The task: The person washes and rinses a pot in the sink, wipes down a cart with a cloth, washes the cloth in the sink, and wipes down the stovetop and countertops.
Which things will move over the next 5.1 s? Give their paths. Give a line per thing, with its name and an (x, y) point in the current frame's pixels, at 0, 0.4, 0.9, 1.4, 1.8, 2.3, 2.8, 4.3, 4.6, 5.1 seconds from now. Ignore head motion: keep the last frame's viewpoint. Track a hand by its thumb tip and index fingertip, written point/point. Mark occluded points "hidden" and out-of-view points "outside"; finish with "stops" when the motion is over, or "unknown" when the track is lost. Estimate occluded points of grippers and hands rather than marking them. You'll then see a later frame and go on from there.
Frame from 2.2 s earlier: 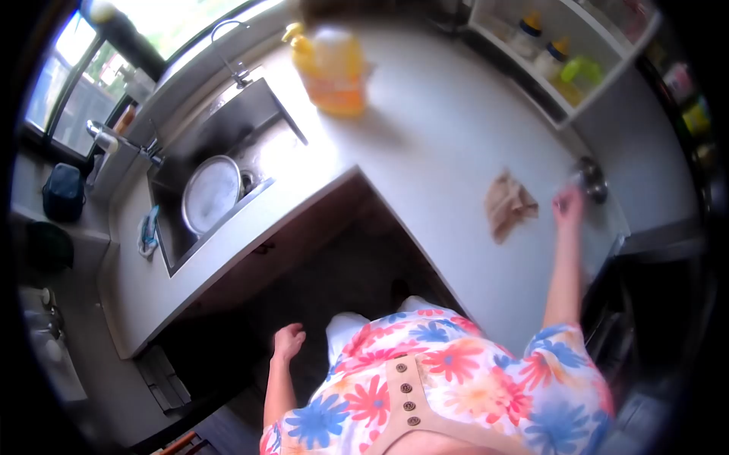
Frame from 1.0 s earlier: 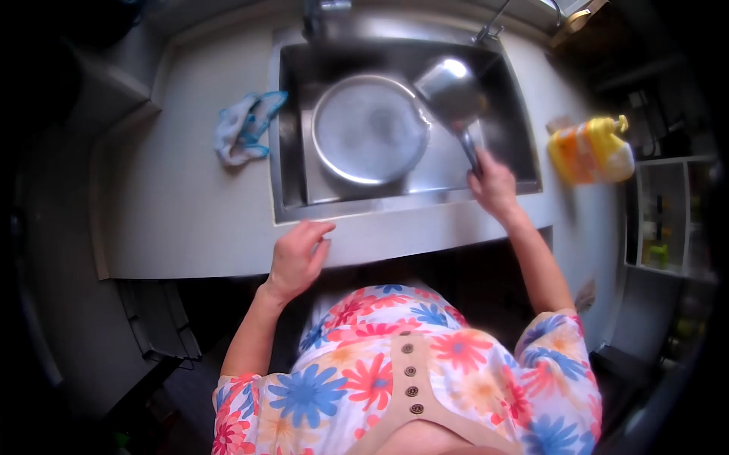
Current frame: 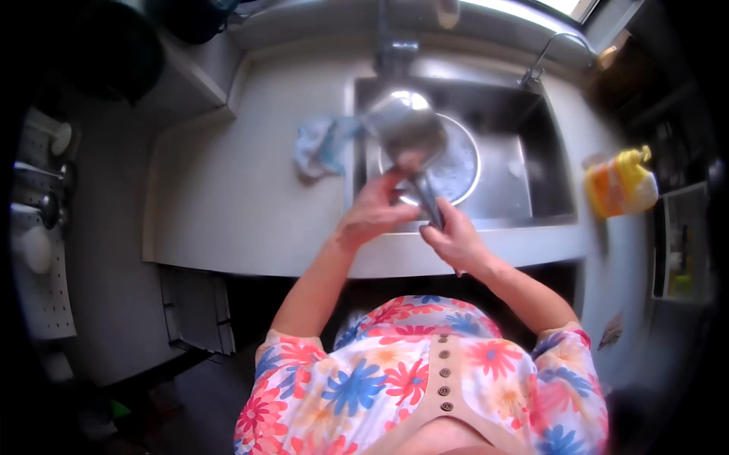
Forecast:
small steel saucepan: (407, 134) (278, 153) (235, 180) (265, 153) (324, 187) (308, 184) (303, 184) (434, 111) (433, 109) (437, 117)
white dishcloth with blue trim: (323, 147) (323, 147) (312, 149) (274, 123) (304, 158) (326, 119) (317, 144) (307, 172) stops
left hand: (417, 205)/(424, 171) (287, 201)/(286, 185) (232, 220)/(234, 211) (276, 197)/(287, 184) (300, 231)/(316, 220) (284, 213)/(301, 204) (275, 221)/(294, 210) (417, 147)/(430, 138) (417, 143)/(433, 131) (421, 145)/(436, 133)
right hand: (427, 229)/(430, 214) (330, 231)/(329, 221) (305, 151)/(306, 143) (280, 149)/(277, 133) (312, 151)/(307, 159) (314, 140)/(318, 129) (310, 128)/(308, 132) (427, 34)/(413, 25) (432, 54)/(420, 46) (444, 50)/(441, 50)

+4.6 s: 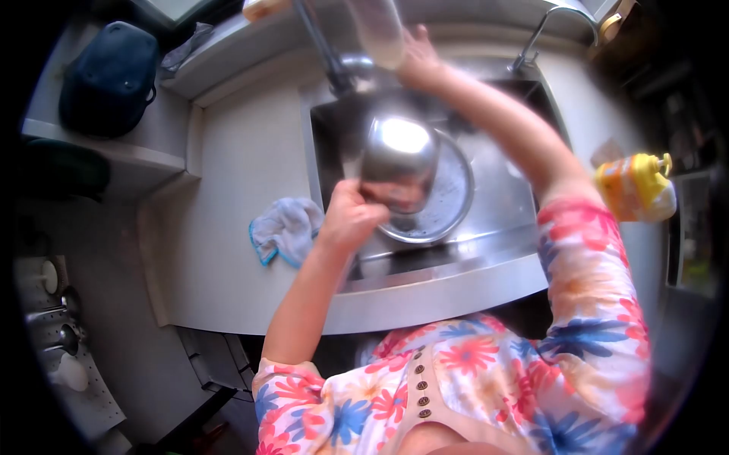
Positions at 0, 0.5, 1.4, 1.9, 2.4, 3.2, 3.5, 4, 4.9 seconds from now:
small steel saucepan: (399, 163) (409, 159) (415, 209) (382, 177) (327, 166) (261, 185) (259, 190) (234, 186) (242, 165)
white dishcloth with blue trim: (286, 230) (286, 230) (286, 230) (286, 230) (286, 230) (299, 232) (281, 170) (318, 155) (311, 165)
left hand: (383, 214)/(402, 193) (393, 201)/(410, 181) (369, 233)/(388, 213) (384, 239)/(379, 232) (320, 228)/(310, 214) (260, 235)/(256, 227) (259, 239)/(259, 229) (246, 245)/(247, 243) (214, 217)/(213, 187)
right hand: (394, 61)/(379, 52) (407, 55)/(405, 52) (443, 178)/(441, 182) (425, 158)/(417, 140) (354, 225)/(350, 212) (309, 208)/(303, 213) (246, 215)/(242, 210) (327, 112)/(306, 119) (257, 212)/(245, 207)

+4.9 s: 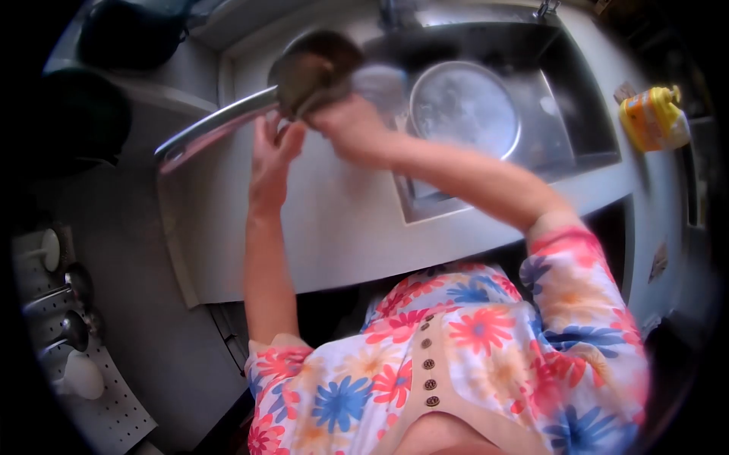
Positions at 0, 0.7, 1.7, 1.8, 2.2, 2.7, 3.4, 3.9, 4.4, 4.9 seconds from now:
small steel saucepan: (316, 74) (338, 106) (338, 109) (342, 118) (330, 110) (349, 103) (365, 79) (372, 82) (369, 106) (380, 89)
white dishcloth with blue trim: (378, 86) (399, 109) (383, 116) (376, 121) (379, 89) (379, 58) (399, 98) (393, 36) (372, 53) (410, 47)
left hand: (287, 123)/(271, 107) (337, 146)/(318, 106) (309, 138)/(297, 91) (309, 126)/(301, 91) (310, 81)/(317, 58) (319, 86)/(323, 68) (346, 74)/(334, 48) (347, 87)/(336, 47) (347, 96)/(337, 56) (329, 141)/(318, 83)
right hand: (329, 128)/(313, 125) (339, 115)/(339, 100) (310, 156)/(307, 140) (325, 171)/(319, 157) (372, 141)/(364, 139) (362, 73)/(367, 46) (366, 91)/(372, 91) (391, 49)/(397, 40) (358, 67)/(384, 64) (392, 60)/(391, 54)

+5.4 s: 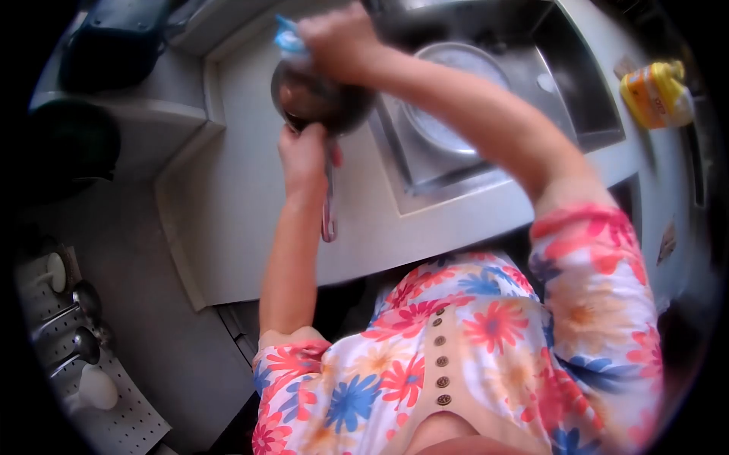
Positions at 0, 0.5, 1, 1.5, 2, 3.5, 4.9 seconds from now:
small steel saucepan: (322, 89) (259, 81) (297, 74) (245, 88) (242, 93) (378, 34) (455, 59)
white dishcloth with blue trim: (292, 39) (320, 93) (318, 93) (317, 93) (366, 165) (342, 182) (342, 182)
left hand: (322, 127)/(320, 117) (280, 115)/(271, 109) (308, 119)/(294, 109) (274, 102)/(278, 85) (271, 119)/(279, 92) (411, 44)/(432, 35) (460, 89)/(458, 100)
right hand: (305, 52)/(313, 40) (318, 86)/(319, 81) (292, 107)/(291, 93) (299, 112)/(313, 91) (353, 145)/(346, 148) (453, 3)/outside (458, 23)/(452, 35)

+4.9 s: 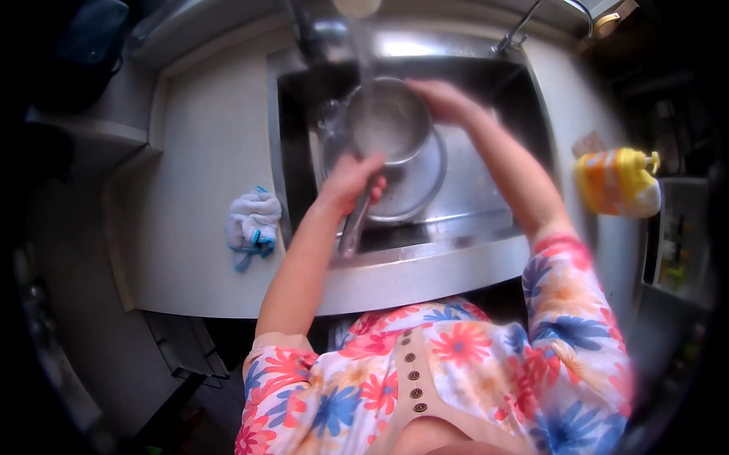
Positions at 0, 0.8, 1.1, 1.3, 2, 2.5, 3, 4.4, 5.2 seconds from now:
small steel saucepan: (387, 121) (367, 125) (368, 130) (371, 121) (416, 159) (394, 175) (304, 204) hidden (34, 162)
left hand: (382, 155)/(380, 164) (360, 168)/(357, 165) (362, 173)/(356, 161) (355, 170)/(342, 136) (341, 185)/(333, 160) (305, 156)/(330, 155) (227, 137)/(257, 144) unknown
right hand: (406, 78)/(398, 89) (371, 39)/(372, 44) (326, 28)/(334, 16) (374, 67)/(371, 70) (444, 116)/(427, 112) (428, 151)/(414, 141) (392, 159)/(380, 164) (418, 220)/(419, 217) (412, 219)/(417, 216)

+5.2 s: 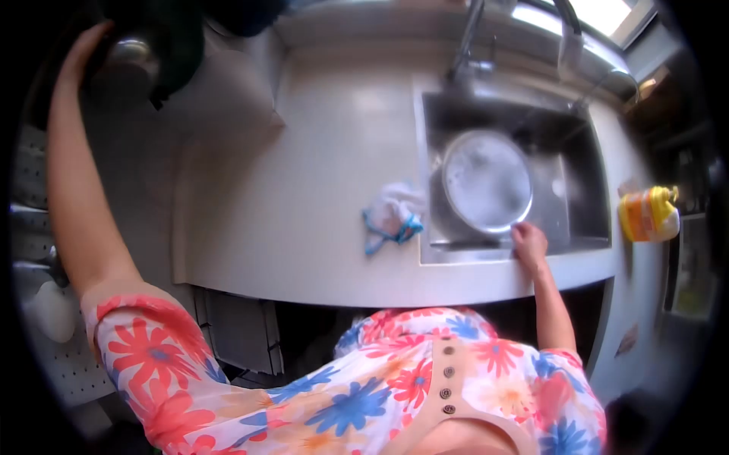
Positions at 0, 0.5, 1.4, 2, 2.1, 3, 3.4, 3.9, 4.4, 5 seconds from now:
white dishcloth with blue trim: (394, 216) (407, 207) (410, 204) (430, 158) (421, 167) (459, 178) (457, 165) (444, 149) (406, 184) (220, 281)
left hand: (108, 26)/(112, 26) (404, 221)/(413, 199) (214, 186)/(221, 189) (341, 179)/(372, 187) (379, 170)/(414, 182) (466, 192)/(464, 186) (463, 184)/(453, 177) (420, 141)/(411, 134) (310, 228)/(309, 218) (210, 331)/(217, 325)
right hand: (515, 228)/(515, 227) (516, 228)/(515, 226) (502, 206)/(501, 200) (443, 171)/(439, 157) (429, 196)/(422, 182) (424, 147)/(422, 150) (447, 143)/(446, 145) (475, 164)/(468, 158) (428, 125)/(397, 127) (218, 309)/(206, 299)

